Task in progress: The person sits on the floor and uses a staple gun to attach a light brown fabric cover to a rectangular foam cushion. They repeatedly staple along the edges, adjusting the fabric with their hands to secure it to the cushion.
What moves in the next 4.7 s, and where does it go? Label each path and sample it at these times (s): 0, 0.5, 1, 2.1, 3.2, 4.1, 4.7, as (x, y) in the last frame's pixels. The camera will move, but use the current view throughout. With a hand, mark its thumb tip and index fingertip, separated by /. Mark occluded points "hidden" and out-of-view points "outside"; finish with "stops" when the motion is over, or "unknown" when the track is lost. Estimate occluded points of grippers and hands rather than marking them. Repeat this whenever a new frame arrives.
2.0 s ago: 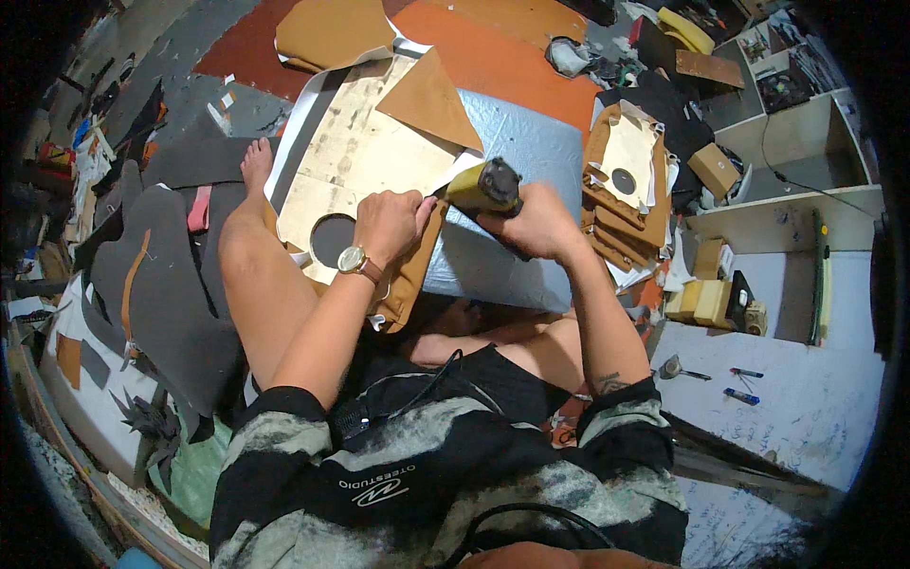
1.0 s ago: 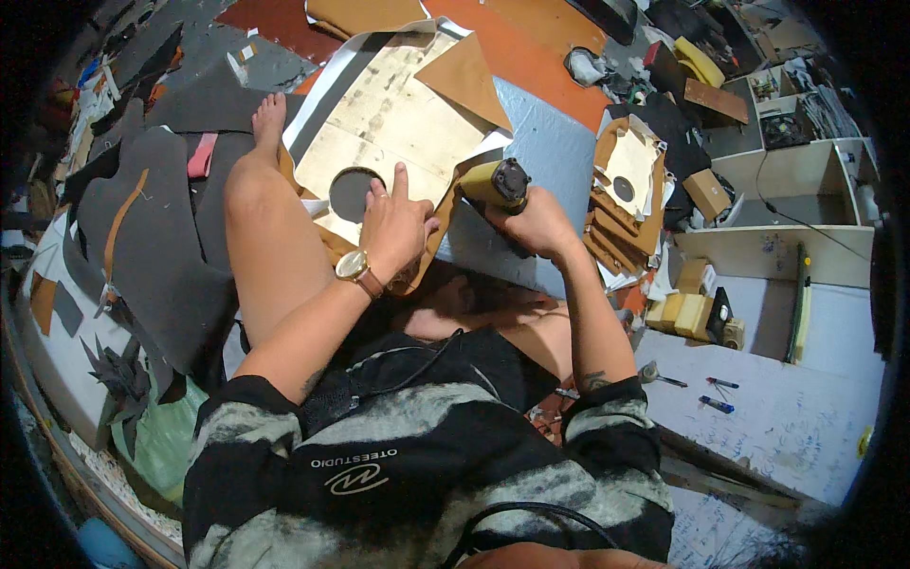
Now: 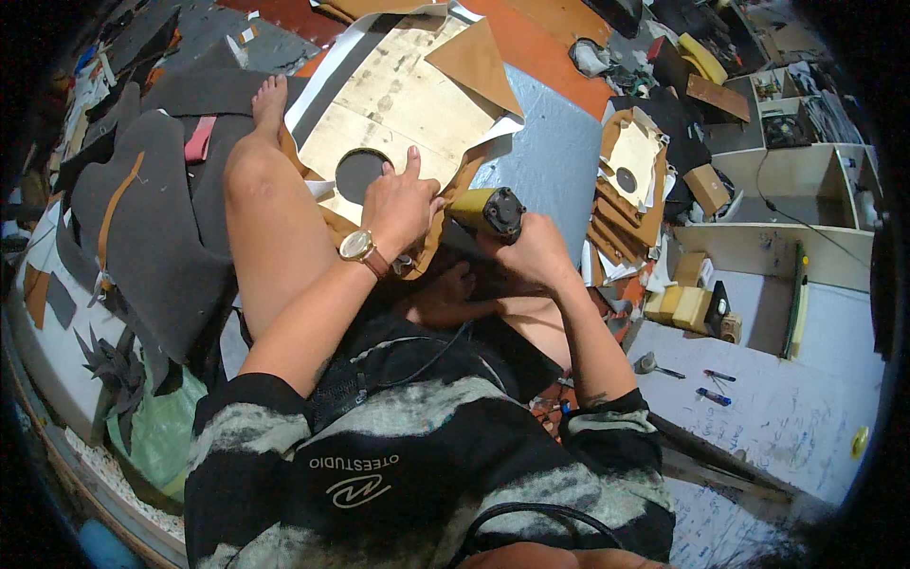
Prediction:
yellow and black pneumatic staple gun: (491, 213) (478, 239) (482, 251) (570, 185) (555, 137) (540, 187) (538, 189)
plywood-backed cushion with light brown fabric cover: (401, 121) (396, 121) (400, 120) (575, 132) (413, 129) stops
left hand: (440, 204)/(425, 197) (439, 204)/(423, 197) (440, 205)/(424, 195) (562, 276)/(576, 279) (488, 172)/(474, 163) (497, 170)/(475, 162) (470, 193)/(456, 179)
right hand: (493, 246)/(504, 237) (484, 270)/(500, 261) (489, 287)/(496, 274) (555, 204)/(563, 204) (539, 162)/(542, 156) (523, 212)/(525, 202) (527, 221)/(521, 213)

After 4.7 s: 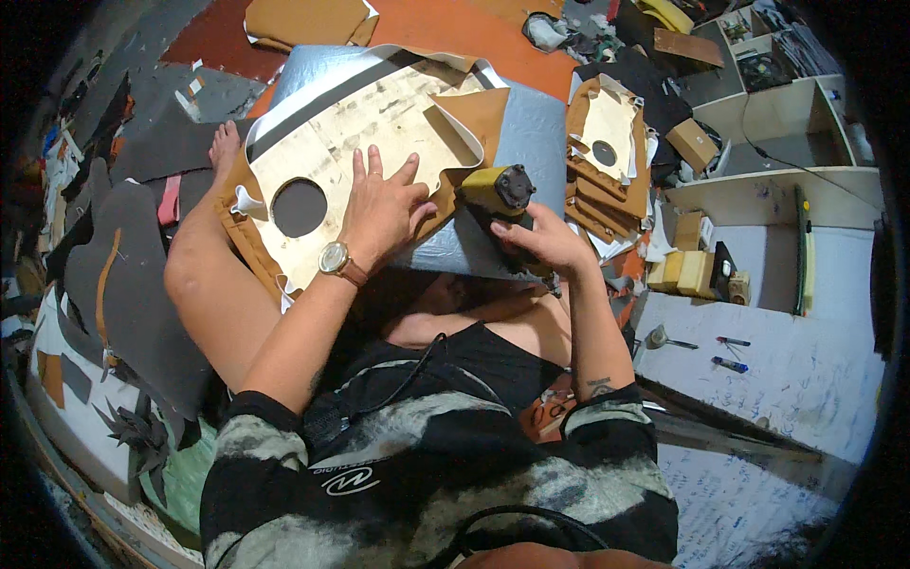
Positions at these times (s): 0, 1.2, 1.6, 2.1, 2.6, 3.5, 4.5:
yellow and black pneumatic staple gun: (499, 193) (470, 243) (489, 237) (510, 163) (513, 173) (499, 223) (496, 224)
left hand: (431, 210)/(415, 198) (431, 208)/(417, 193) (419, 210)/(418, 190) (458, 227)/(439, 193) (447, 196)/(440, 177) (453, 188)/(441, 179) (440, 192)/(437, 179)
right hand: (492, 231)/(487, 221) (454, 273)/(464, 268) (475, 268)/(478, 254) (499, 193)/(505, 197) (502, 208)/(504, 203) (488, 251)/(496, 245) (480, 253)/(485, 243)

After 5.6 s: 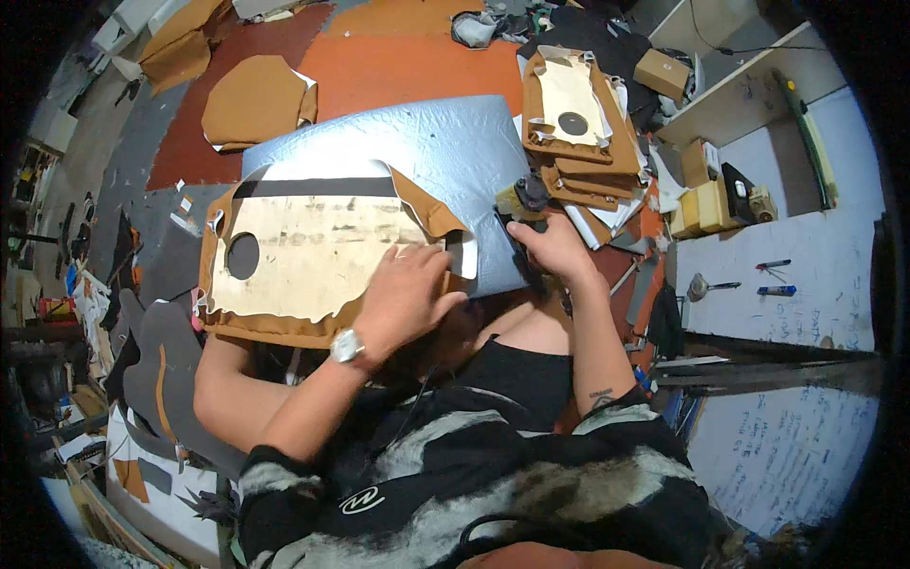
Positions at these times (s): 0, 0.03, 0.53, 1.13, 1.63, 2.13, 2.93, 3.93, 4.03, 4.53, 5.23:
yellow and black pneumatic staple gun: (523, 203) (525, 203) (451, 215) (454, 214) (476, 297) (488, 269) (497, 263) (453, 265) (457, 256) (448, 241) (482, 222)
plywood-backed cushion with light brown fabric cover: (327, 256) (329, 255) (324, 246) (318, 238) (319, 239) (317, 226) (322, 223) (319, 219) (319, 214) (309, 243) (318, 237)
left hand: (441, 290)/(427, 249) (452, 289)/(442, 252) (442, 300)/(419, 294) (414, 288)/(396, 278) (403, 268)/(396, 247) (430, 237)/(411, 223) (413, 235)/(396, 229) (414, 235)/(401, 210) (411, 236)/(402, 210) (419, 321)/(405, 290) (426, 279)/(417, 265)
right hand: (513, 229)/(523, 230) (512, 228)/(522, 230) (455, 248)/(462, 233) (452, 250)/(456, 232) (462, 324)/(467, 308) (471, 297)/(481, 287) (482, 288)/(490, 279) (446, 296)/(458, 283) (452, 290)/(465, 276) (448, 277)/(457, 257) (485, 251)/(494, 221)

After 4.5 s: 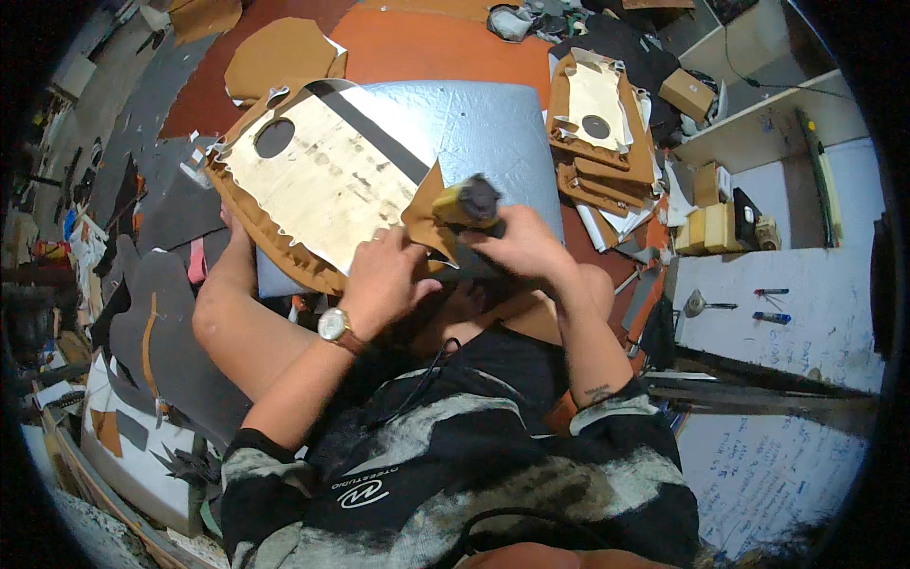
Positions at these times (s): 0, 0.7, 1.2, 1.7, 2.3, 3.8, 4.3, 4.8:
yellow and black pneumatic staple gun: (469, 206) (504, 194) (509, 198) (509, 198) (509, 198) (504, 183) (512, 196) (497, 189)
plywood-backed cushion with light brown fabric cover: (327, 188) (334, 183) (329, 181) (332, 176) (332, 171) (330, 174) (329, 172) (337, 170)
left hand: (427, 285)/(417, 251) (440, 243)/(433, 228) (422, 228)/(431, 212) (442, 210)/(436, 209) (442, 210)/(445, 200) (453, 196)/(443, 176) (455, 195)/(444, 182) (437, 176)/(440, 178)
right hand: (465, 241)/(474, 226) (504, 222)/(515, 196) (446, 245)/(457, 236) (463, 226)/(468, 219) (453, 207)/(453, 210) (512, 230)/(532, 178) (519, 228)/(522, 217) (504, 223)/(508, 207)

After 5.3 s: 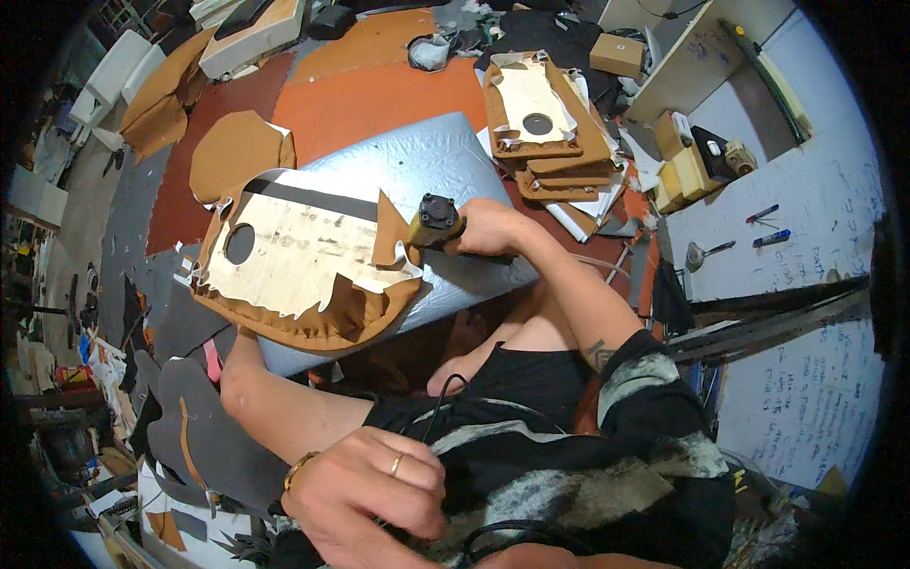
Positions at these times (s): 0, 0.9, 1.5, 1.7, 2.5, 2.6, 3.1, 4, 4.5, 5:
yellow and black pneumatic staple gun: (437, 223) (435, 216) (449, 238) (456, 260) (441, 264) (442, 267) (443, 286) (457, 254) (454, 236) (466, 261)
left hand: outside/(415, 548) (413, 287)/(395, 276) (398, 279)/(389, 272) (399, 276)/(390, 260) (399, 291)/(388, 283) (398, 289)/(389, 283) (398, 289)/(386, 286) (391, 298)/(383, 287) (416, 272)/(402, 263) (406, 270)/(398, 262)
right hand: (441, 252)/(446, 240) (447, 253)/(450, 236) (451, 272)/(453, 257) (451, 294)/(449, 277) (438, 296)/(441, 281) (437, 298)/(440, 283) (440, 316)/(452, 303) (450, 289)/(457, 273) (450, 271)/(455, 253) (456, 290)/(459, 275)

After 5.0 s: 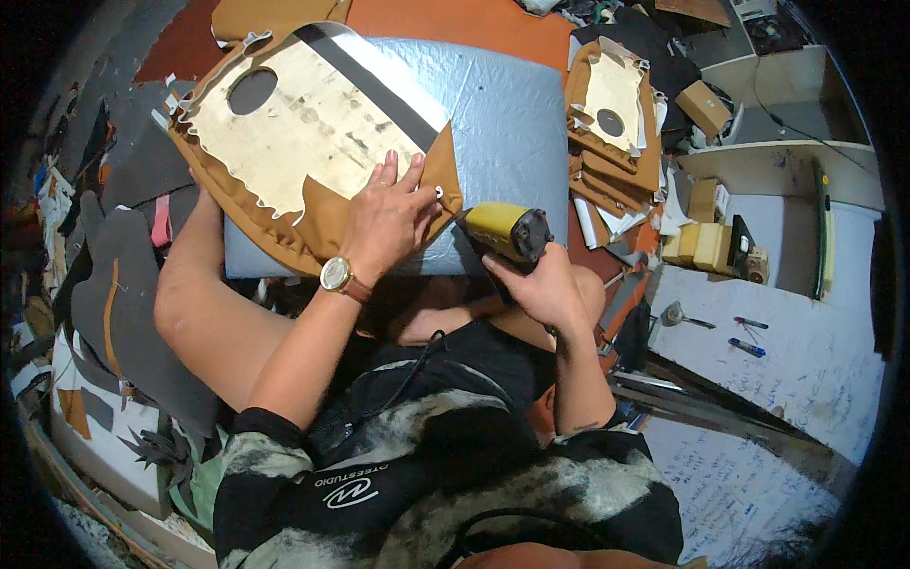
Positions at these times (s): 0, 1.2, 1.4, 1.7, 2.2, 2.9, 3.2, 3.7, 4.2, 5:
yellow and black pneumatic staple gun: (508, 233) (538, 222) (528, 227) (462, 212) (381, 147) (376, 145) (382, 143) (466, 294) (472, 266) (492, 204)
plywood-backed cushion with light brown fabric cover: (313, 145) (312, 159) (313, 173) (318, 168) (318, 168) (316, 163) (311, 158) (324, 171) (329, 164) (318, 157)
left hand: (432, 207)/(427, 194) (382, 273)/(384, 251) (372, 302)/(355, 282) (409, 265)/(370, 258) (422, 277)/(381, 277) (385, 273)/(350, 287) (379, 265)/(351, 270) (381, 278)/(355, 286) (377, 277)/(356, 281) (372, 210)/(356, 203)
right hand: (486, 259)/(491, 242) (514, 246)/(530, 236) (511, 250)/(526, 244) (457, 248)/(469, 229) (391, 188)/(404, 169) (388, 188)/(400, 169) (390, 186)/(405, 165) (470, 319)/(473, 300) (471, 295)/(474, 277) (499, 236)/(508, 228)

